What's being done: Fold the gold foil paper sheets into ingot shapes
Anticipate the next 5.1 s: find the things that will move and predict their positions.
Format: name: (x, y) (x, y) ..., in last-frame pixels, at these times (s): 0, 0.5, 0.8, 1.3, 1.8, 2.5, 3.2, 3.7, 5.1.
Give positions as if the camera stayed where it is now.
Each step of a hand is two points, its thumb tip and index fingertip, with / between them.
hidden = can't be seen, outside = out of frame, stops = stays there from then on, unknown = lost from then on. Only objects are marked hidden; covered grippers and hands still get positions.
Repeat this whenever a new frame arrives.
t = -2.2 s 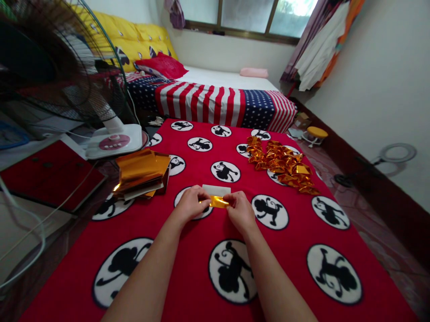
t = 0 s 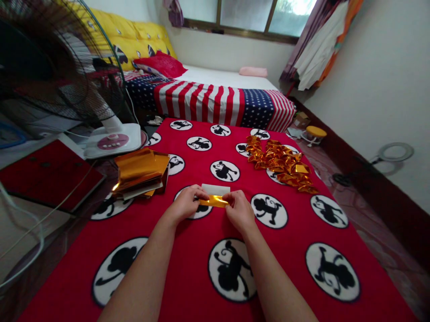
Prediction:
left hand: (200, 203)/(211, 200) (204, 192)/(201, 186) (206, 199)/(203, 187) (207, 200)/(207, 189) (207, 199)/(207, 189) (208, 196)/(205, 185) (211, 196)/(212, 190) (214, 201)/(215, 199) (214, 201)/(214, 198)
right hand: (230, 206)/(224, 201) (228, 190)/(233, 187) (229, 192)/(230, 194) (226, 198)/(228, 199) (225, 200)/(228, 203) (234, 198)/(235, 195) (226, 204)/(227, 200) (223, 201)/(221, 202) (219, 206)/(220, 202)

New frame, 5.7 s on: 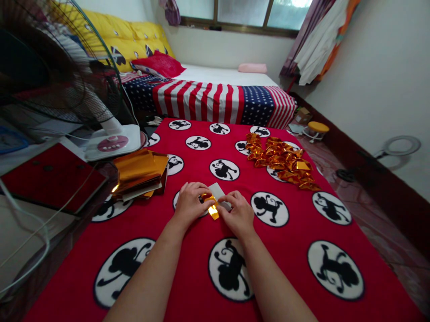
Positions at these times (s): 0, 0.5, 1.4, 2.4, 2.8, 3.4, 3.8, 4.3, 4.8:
left hand: (213, 201)/(212, 197) (213, 201)/(212, 196) (213, 201)/(212, 196) (214, 210)/(215, 208) (211, 216)/(216, 208) (215, 206)/(216, 207) (216, 213)/(216, 208) (215, 213)/(214, 210) (214, 210)/(212, 211)
right hand: (218, 205)/(220, 201) (218, 204)/(220, 202) (219, 218)/(217, 211) (225, 211)/(221, 212) (223, 220)/(220, 212) (225, 212)/(223, 212) stops

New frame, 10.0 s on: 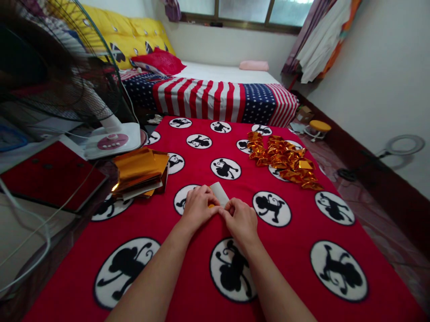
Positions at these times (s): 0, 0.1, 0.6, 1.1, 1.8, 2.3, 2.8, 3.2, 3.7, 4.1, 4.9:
gold foil paper sheet: (218, 195) (218, 195) (218, 196) (218, 196) (218, 199) (222, 194) (222, 193) (222, 197) (227, 220) (226, 213) (224, 219)
left hand: (222, 208)/(218, 207) (223, 208)/(218, 206) (216, 207)/(219, 206) (216, 207)/(219, 206) (212, 208)/(217, 205) (214, 200)/(213, 180) (213, 191)/(210, 181) (213, 194)/(212, 181) (222, 210)/(226, 187) (220, 198)/(218, 203) (219, 200)/(218, 205)
right hand: (222, 209)/(228, 212) (221, 208)/(227, 212) (221, 210)/(226, 211) (221, 209)/(227, 210) (225, 200)/(228, 197) (226, 198)/(232, 201) (227, 192)/(225, 194) (231, 197)/(233, 198) (226, 204)/(223, 205) (227, 196)/(226, 200) (222, 200)/(224, 205)

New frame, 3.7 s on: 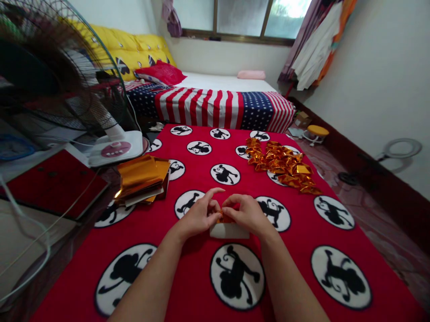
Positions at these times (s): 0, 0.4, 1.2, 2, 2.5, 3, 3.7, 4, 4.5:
gold foil paper sheet: (227, 225) (226, 218) (224, 224) (215, 207) (212, 218) (212, 222) (211, 205) (221, 204) (223, 197)
left hand: (222, 215)/(225, 192) (220, 203)/(218, 208) (219, 205)/(218, 210) (208, 192)/(205, 191) (211, 200)/(212, 200) (214, 204)/(216, 205) (204, 197)/(206, 196) (213, 207)/(213, 204) (219, 206)/(216, 202)
right hand: (226, 209)/(223, 210) (227, 201)/(226, 205) (222, 205)/(224, 210) (228, 201)/(225, 196) (225, 212)/(216, 215) (225, 221)/(218, 225) (215, 219)/(211, 213) (236, 207)/(230, 207) (229, 209)/(223, 209)

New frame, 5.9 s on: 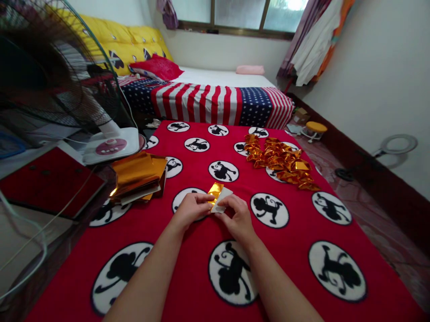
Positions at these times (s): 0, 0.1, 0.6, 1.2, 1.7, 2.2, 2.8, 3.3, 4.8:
gold foil paper sheet: (219, 197) (219, 197) (221, 196) (220, 191) (222, 191) (222, 191) (222, 191) (221, 189) (228, 186)
left hand: (218, 207)/(217, 199) (218, 207)/(217, 200) (217, 210)/(218, 201) (217, 206)/(219, 192) (213, 206)/(220, 193) (213, 205)/(220, 194) (215, 207)/(220, 194) (219, 201)/(218, 191) (225, 200)/(217, 180)
right hand: (216, 211)/(219, 208) (215, 212)/(216, 207) (217, 210)/(218, 210) (222, 201)/(220, 201) (221, 201)/(221, 202) (222, 202)/(222, 205) (223, 202)/(222, 205) (222, 200)/(224, 200) (225, 197)/(225, 192)

